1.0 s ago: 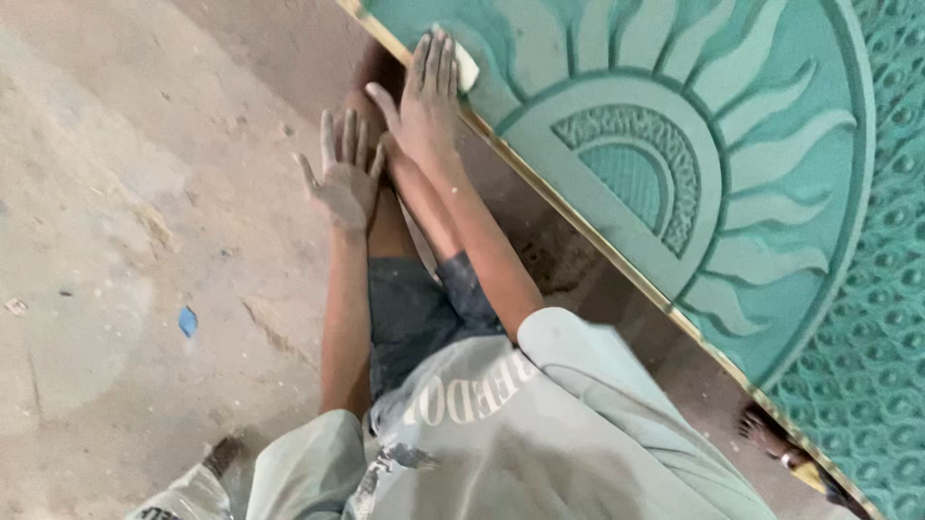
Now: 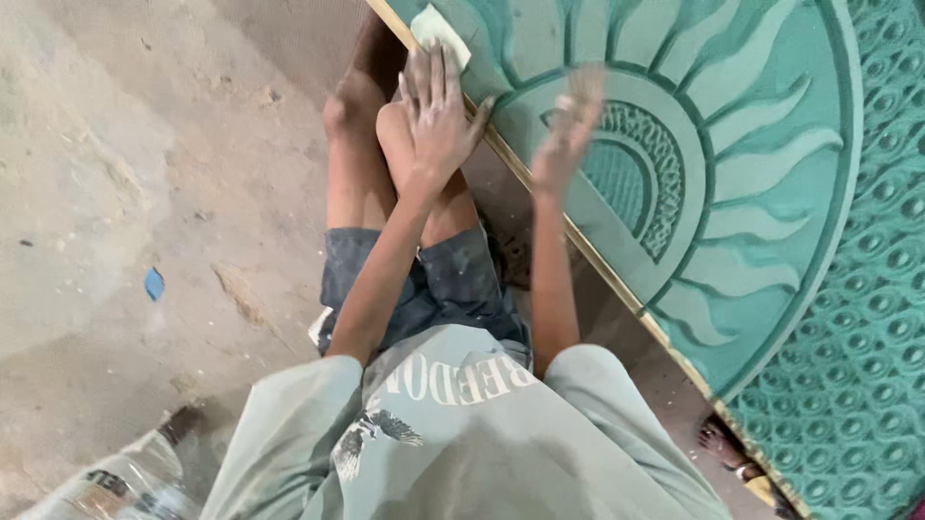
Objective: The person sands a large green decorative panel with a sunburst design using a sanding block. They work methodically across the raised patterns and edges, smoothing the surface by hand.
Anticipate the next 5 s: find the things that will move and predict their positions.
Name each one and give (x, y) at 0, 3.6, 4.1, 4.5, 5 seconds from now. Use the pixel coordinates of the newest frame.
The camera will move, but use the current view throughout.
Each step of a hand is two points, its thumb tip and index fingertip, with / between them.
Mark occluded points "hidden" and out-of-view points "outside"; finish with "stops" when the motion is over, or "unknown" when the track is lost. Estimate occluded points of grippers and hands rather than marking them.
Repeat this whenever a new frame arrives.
pale cream sanding block: (439, 36) hidden hidden hidden outside
right hand: (569, 89)/(604, 49) (604, 82)/(625, 50) (602, 89)/(618, 62) stops

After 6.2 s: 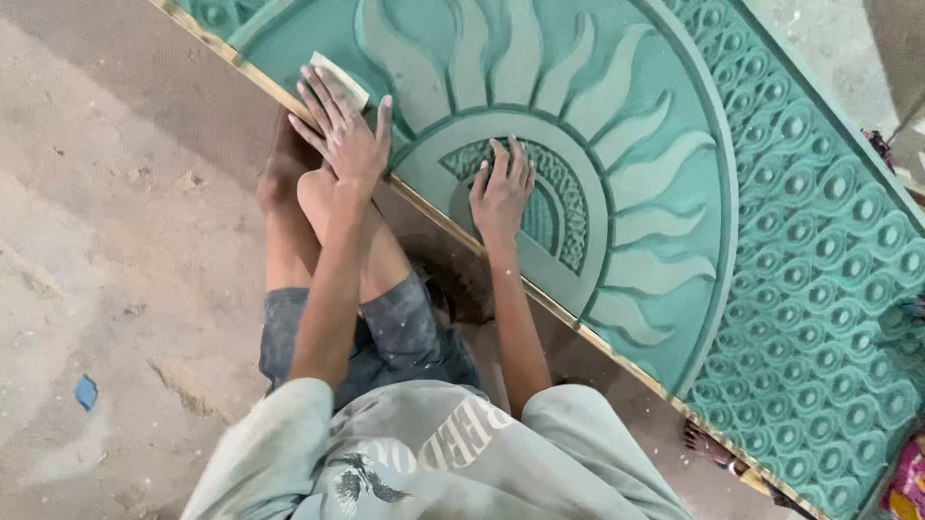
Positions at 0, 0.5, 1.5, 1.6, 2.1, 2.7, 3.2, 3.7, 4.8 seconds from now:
pale cream sanding block: (338, 81) (343, 92) (372, 139) (362, 120) (374, 145) (385, 148) (384, 141) (405, 159) (347, 69)
left hand: (388, 98)/(318, 70) (397, 106)/(319, 86) (400, 142)/(344, 117) (393, 138)/(343, 112) (403, 151)/(348, 128) (425, 159)/(362, 144) (423, 155)/(363, 134) (433, 163)/(369, 142) (361, 93)/(351, 52)
right hand: (485, 161)/(494, 142) (484, 161)/(493, 141) (488, 162)/(495, 144) (488, 161)/(496, 144) (487, 162)/(494, 143) (490, 160)/(497, 141) (494, 158)/(500, 139) (498, 156)/(503, 137) (520, 193)/(542, 173)

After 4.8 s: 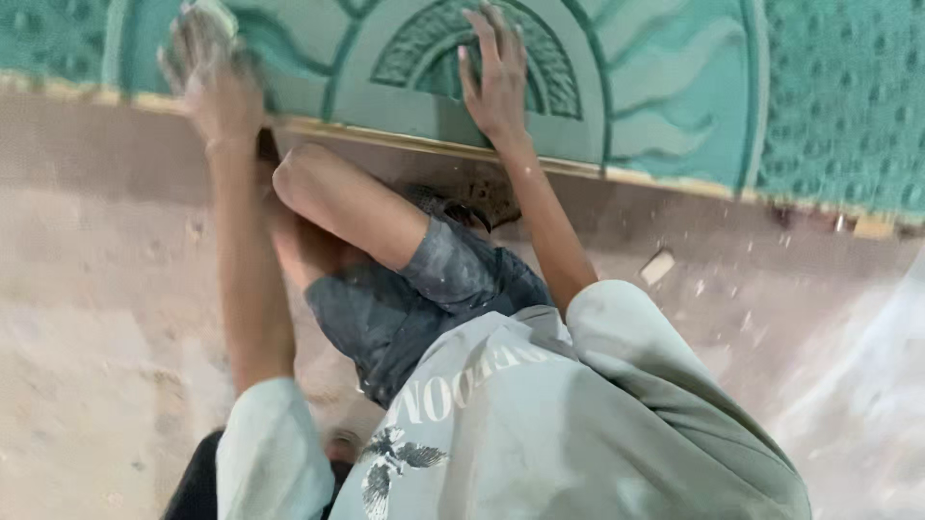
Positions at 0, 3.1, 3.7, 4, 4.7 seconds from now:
pale cream sanding block: (212, 19) hidden (607, 141) (638, 71) (603, 72)
right hand: (463, 42)/(474, 1) (583, 207)/(597, 167) (621, 126)/(607, 121) (644, 39)/(663, 23) (618, 80)/(607, 70)

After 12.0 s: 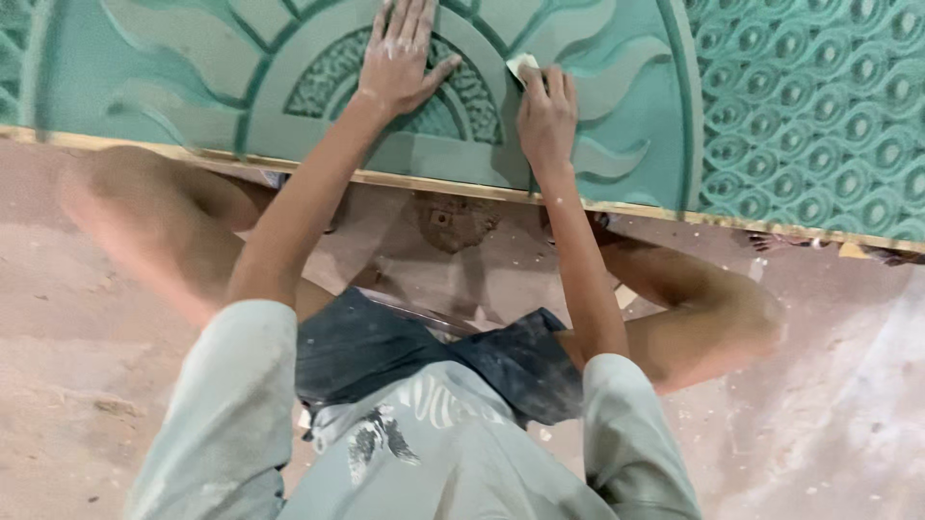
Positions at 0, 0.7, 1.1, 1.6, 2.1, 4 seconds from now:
pale cream sanding block: (523, 68) outside outside outside outside outside
left hand: (475, 44)/outside (459, 241)/(469, 189) (436, 261)/(454, 224) (432, 309)/(454, 283) (440, 292)/(455, 261) unknown
right hand: (530, 90)/(524, 70) outside outside (412, 5)/outside outside outside

